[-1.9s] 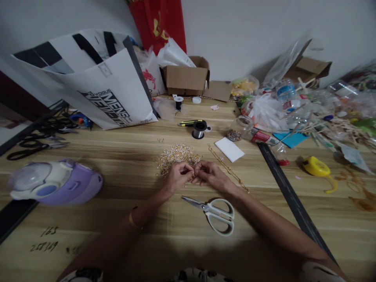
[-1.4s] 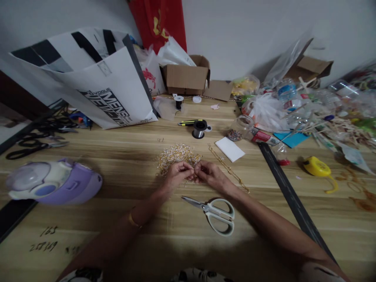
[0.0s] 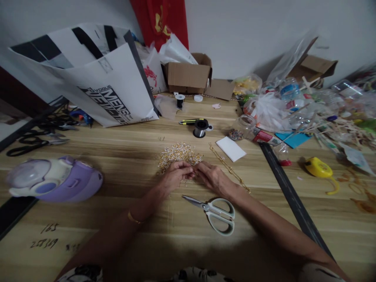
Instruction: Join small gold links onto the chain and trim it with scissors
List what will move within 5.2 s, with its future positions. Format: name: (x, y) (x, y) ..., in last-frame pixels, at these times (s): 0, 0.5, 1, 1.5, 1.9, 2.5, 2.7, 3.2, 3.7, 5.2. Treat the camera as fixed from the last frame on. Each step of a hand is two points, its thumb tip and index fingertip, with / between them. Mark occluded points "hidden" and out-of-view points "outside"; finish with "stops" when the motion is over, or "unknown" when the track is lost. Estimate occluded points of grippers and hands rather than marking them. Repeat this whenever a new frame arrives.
right hand: (197, 174)/(195, 177) (197, 175)/(196, 178) (198, 172)/(196, 174) (195, 178)/(192, 176) (196, 177)/(193, 177) (197, 168)/(195, 168) (196, 170)/(193, 169) (196, 169)/(196, 170) (197, 169)/(195, 169) (198, 166)/(197, 170)

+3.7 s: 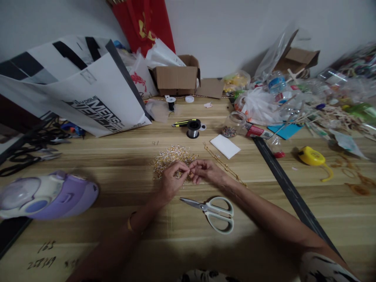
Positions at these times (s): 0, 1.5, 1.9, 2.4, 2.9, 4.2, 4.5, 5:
left hand: (190, 170)/(189, 174) (190, 169)/(188, 168) (187, 169)/(185, 172) (185, 166)/(184, 168) (186, 167)/(183, 169) (191, 175)/(186, 171) (190, 173)/(187, 170) (189, 172)/(189, 173)

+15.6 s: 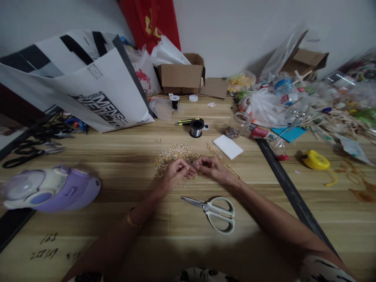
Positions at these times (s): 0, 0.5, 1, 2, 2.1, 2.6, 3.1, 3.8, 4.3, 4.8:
left hand: (193, 167)/(188, 170) (194, 167)/(187, 169) (191, 167)/(186, 168) (197, 176)/(194, 172) (196, 174)/(194, 173) (195, 169)/(192, 172) (196, 170)/(193, 174) (195, 171)/(194, 171) (195, 171)/(191, 171) (194, 168)/(189, 167)

